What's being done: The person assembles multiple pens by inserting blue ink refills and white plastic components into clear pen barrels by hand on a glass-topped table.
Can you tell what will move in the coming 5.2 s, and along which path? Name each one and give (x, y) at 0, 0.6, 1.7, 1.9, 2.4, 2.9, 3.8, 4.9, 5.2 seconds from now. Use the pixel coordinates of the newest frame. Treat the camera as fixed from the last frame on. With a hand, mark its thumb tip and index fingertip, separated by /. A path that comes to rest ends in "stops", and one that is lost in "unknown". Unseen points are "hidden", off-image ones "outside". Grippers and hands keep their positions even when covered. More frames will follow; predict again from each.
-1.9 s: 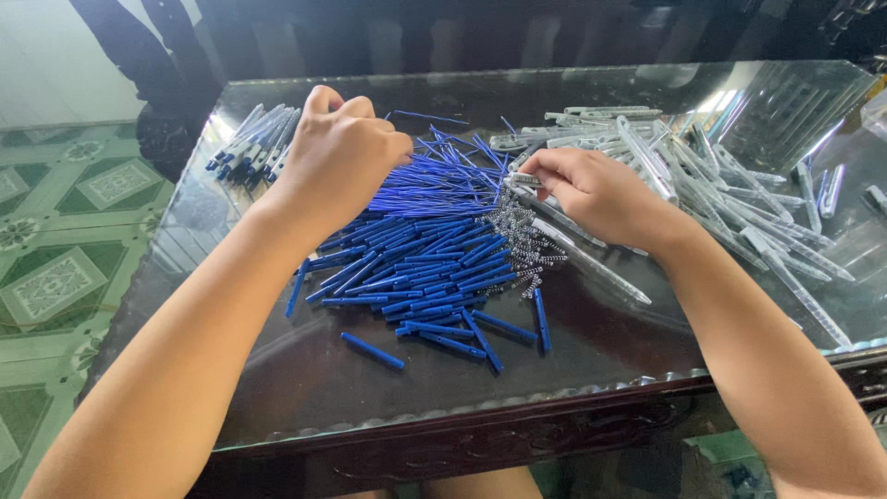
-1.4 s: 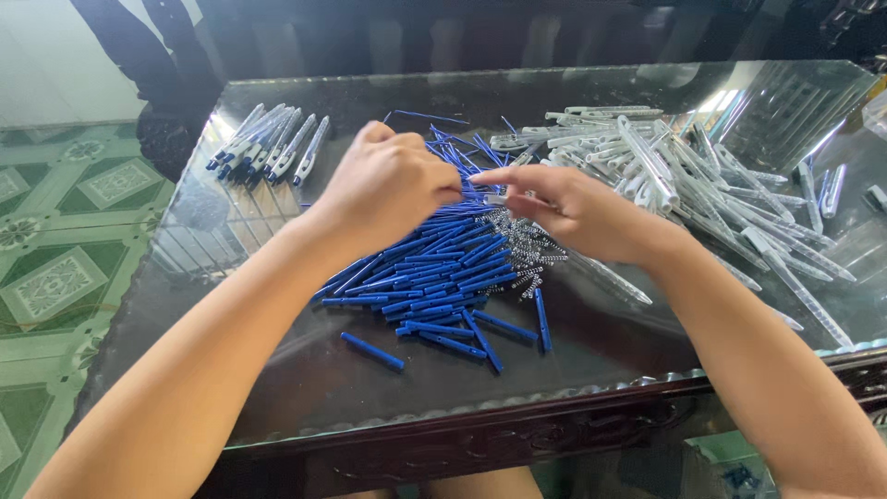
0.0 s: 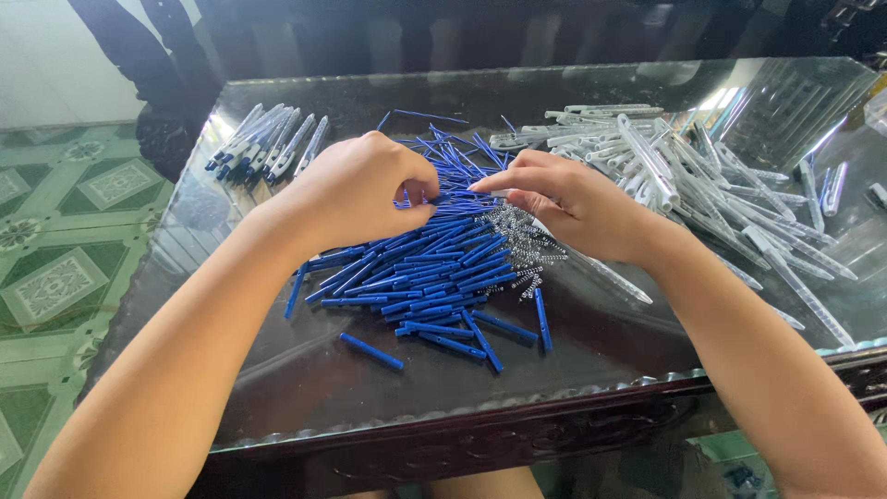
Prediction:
clear pen barrel with white clip: (518, 195) (518, 197) (519, 178) (512, 187) (514, 191) (248, 121) hidden hidden hidden
clear pen barrel with white clip: hidden hidden hidden hidden hidden hidden (549, 198) (527, 206) (527, 188)
blue plastic pen tube: (405, 204) (426, 198) (464, 172) (464, 186) (467, 187) hidden hidden hidden hidden
left hand: (428, 214)/(423, 211) (433, 207)/(433, 201) (447, 181)/(449, 176) (462, 191)/(456, 183) (473, 192)/(456, 190) (247, 130)/(212, 153) (375, 188)/(382, 186) (413, 212)/(416, 216) (441, 210)/(436, 205)
right hand: (514, 194)/(480, 195) (513, 198)/(479, 197) (504, 188)/(495, 167) (504, 195)/(487, 172) (503, 199)/(490, 176) (546, 169)/(545, 137) (538, 207)/(538, 187) (517, 228)/(530, 229) (518, 211)/(522, 215)

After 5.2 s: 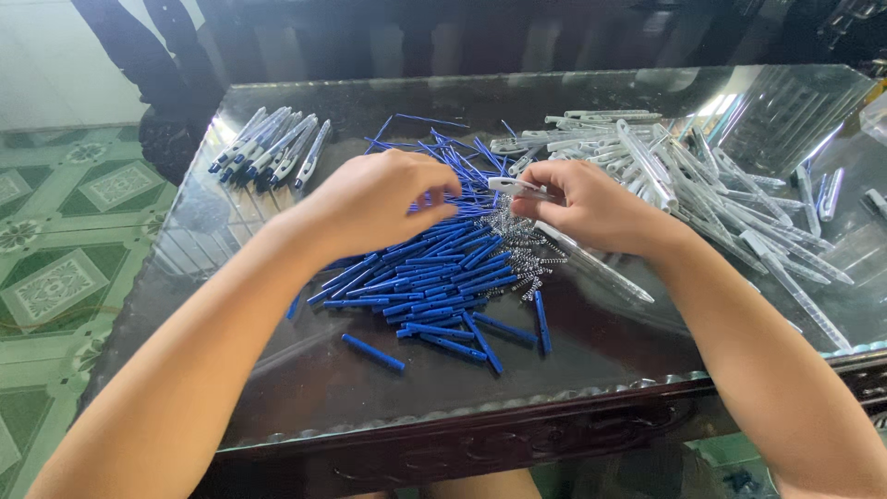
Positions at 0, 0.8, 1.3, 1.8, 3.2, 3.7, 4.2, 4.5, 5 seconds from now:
clear pen barrel with white clip: (529, 191) (533, 177) (523, 185) (542, 189) (542, 194) (522, 208) (537, 196) stops
thin blue ink refill: hidden hidden hidden hidden (463, 172) (470, 197) hidden hidden hidden
small metal spring: hidden (469, 144) (481, 174) hidden hidden hidden hidden hidden hidden
left hand: (445, 212)/(440, 207) (459, 146)/(455, 164) (493, 177)/(479, 198) (418, 204)/(411, 188) (422, 163)/(412, 182) (459, 198)/(442, 199) (389, 237)/(379, 232) (394, 227)/(390, 223) (399, 215)/(394, 207)
right hand: (521, 214)/(524, 218) (508, 183)/(506, 203) (506, 196)/(488, 190) (532, 162)/(498, 182) (527, 198)/(485, 184) (518, 208)/(477, 187) (519, 205)/(482, 195) stops

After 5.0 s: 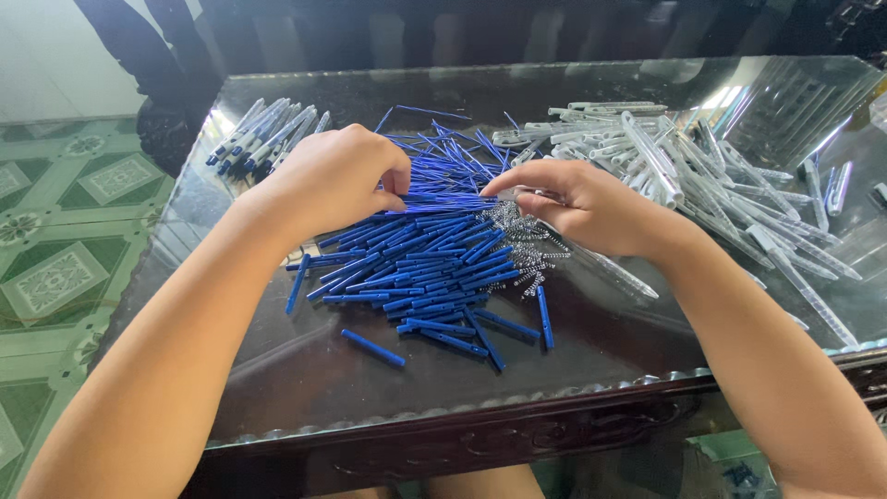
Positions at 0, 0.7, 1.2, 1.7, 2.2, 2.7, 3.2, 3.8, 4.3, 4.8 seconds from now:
clear pen barrel with white clip: (534, 195) (534, 193) (518, 195) (516, 200) (256, 108) hidden hidden hidden hidden hidden
clear pen barrel with white clip: hidden hidden hidden hidden (583, 216) (583, 216) (538, 191) (541, 189) (531, 218) (535, 188)
blue plastic pen tube: hidden (413, 180) (467, 194) (469, 199) hidden hidden hidden hidden hidden hidden
left hand: (396, 208)/(391, 200) (426, 193)/(425, 189) (463, 204)/(461, 198) (466, 208)/(468, 192) (243, 120)/(214, 141) (291, 133)/(257, 131) (472, 222)/(498, 215) (486, 207)/(478, 214) (425, 178)/(423, 194) (480, 224)/(466, 210)
right hand: (518, 199)/(478, 190) (516, 192)/(479, 184) (509, 210)/(487, 166) (504, 214)/(485, 161) (545, 171)/(547, 133) (555, 209)/(563, 183) (551, 199)/(557, 190) (539, 194)/(524, 183) (517, 238)/(527, 234) (514, 209)/(514, 212)

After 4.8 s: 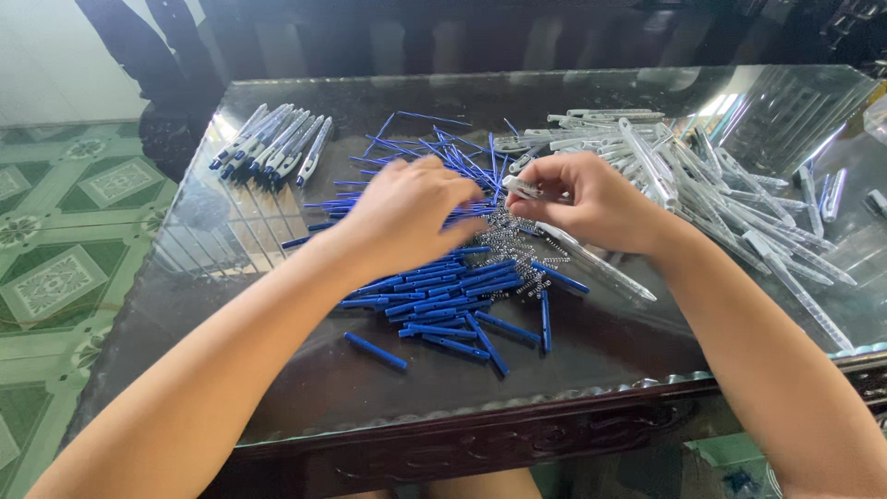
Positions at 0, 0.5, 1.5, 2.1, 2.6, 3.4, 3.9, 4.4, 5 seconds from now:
small metal spring: hidden (488, 169) (493, 189) hidden hidden hidden hidden hidden hidden
left hand: (480, 229)/(466, 215) (474, 183)/(484, 193) (473, 188)/(477, 198) (403, 188)/(401, 192) (400, 169)/(395, 176) (401, 157)/(400, 179) (404, 146)/(399, 177) (404, 147)/(400, 177) (417, 154)/(415, 170)
right hand: (514, 214)/(515, 217) (514, 194)/(501, 188) (505, 208)/(500, 200) (533, 172)/(504, 148) (519, 200)/(507, 182) (535, 201)/(511, 186) (529, 207)/(506, 179) (529, 204)/(496, 177) (533, 211)/(499, 182)

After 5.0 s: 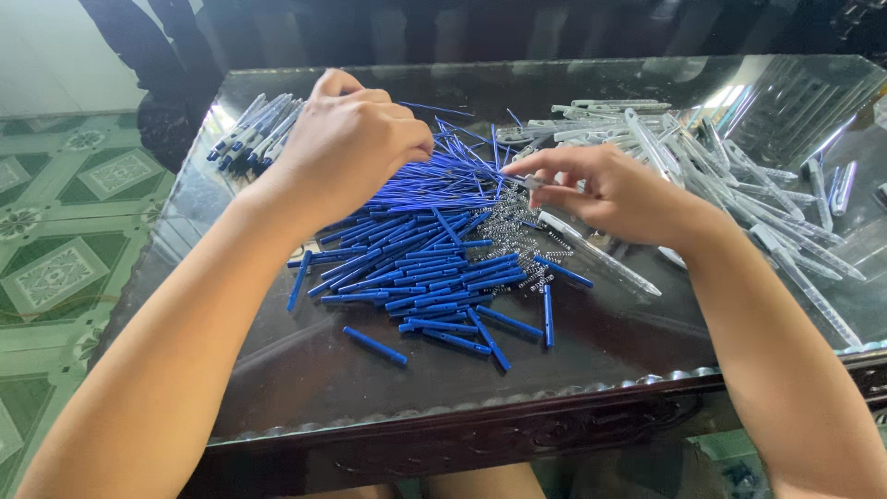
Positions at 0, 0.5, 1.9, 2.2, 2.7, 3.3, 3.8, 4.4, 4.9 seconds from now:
clear pen barrel with white clip: (546, 186) (546, 185) (543, 177) (546, 169) (526, 204) (478, 162) (253, 115) hidden hidden
clear pen barrel with white clip: hidden hidden hidden hidden hidden hidden (599, 188) (559, 162) (551, 214)
blue plastic pen tube: (446, 226) (446, 226) (447, 129) (488, 147) (484, 199) hidden hidden hidden hidden
left hand: (418, 146)/(416, 162) (434, 225)/(458, 206) (464, 143)/(458, 95) (461, 137)/(472, 138) (487, 207)/(476, 204) (445, 156)/(437, 172) (256, 140)/(224, 141) (368, 162)/(351, 156) (400, 186)/(387, 176)
right hand: (536, 204)/(502, 175) (535, 197)/(511, 179) (528, 190)/(506, 170) (534, 184)/(518, 159) (500, 218)/(497, 209) (516, 182)/(503, 131) (574, 184)/(578, 180) (565, 186)/(566, 170) (568, 231)/(572, 239)

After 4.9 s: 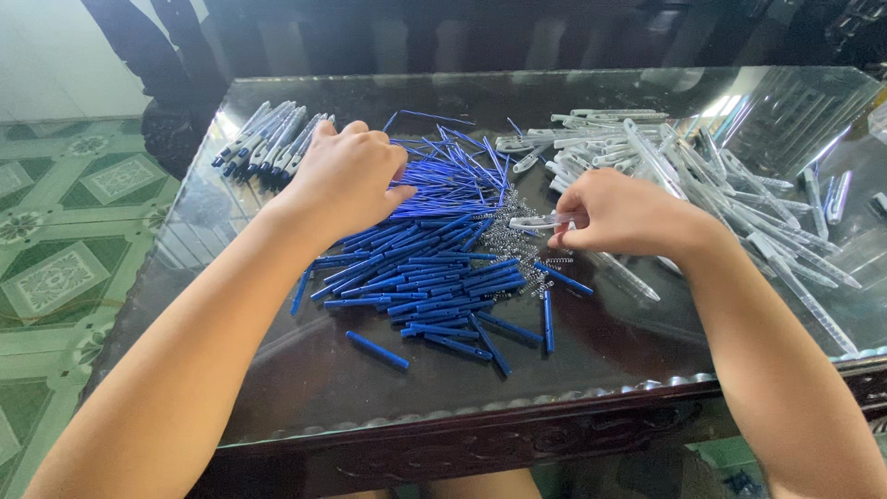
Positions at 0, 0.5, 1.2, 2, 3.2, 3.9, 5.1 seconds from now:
clear pen barrel with white clip: (552, 222) (534, 203) (549, 172) (559, 139) (542, 200) (583, 155) (595, 144)
thin blue ink refill: hidden hidden hidden hidden (492, 203) (522, 187) (523, 172)
left hand: (402, 194)/(389, 184) (504, 232)/(493, 217) (503, 145)/(499, 146) (453, 160)/(455, 148) (497, 219)/(479, 202) (464, 218)/(460, 213) (462, 198)/(470, 191)
right hand: (568, 239)/(572, 246) (521, 219)/(529, 231) (553, 164)/(514, 179) (564, 142)/(540, 136) (508, 221)/(513, 221) (570, 169)/(565, 179) (577, 158)/(575, 172)

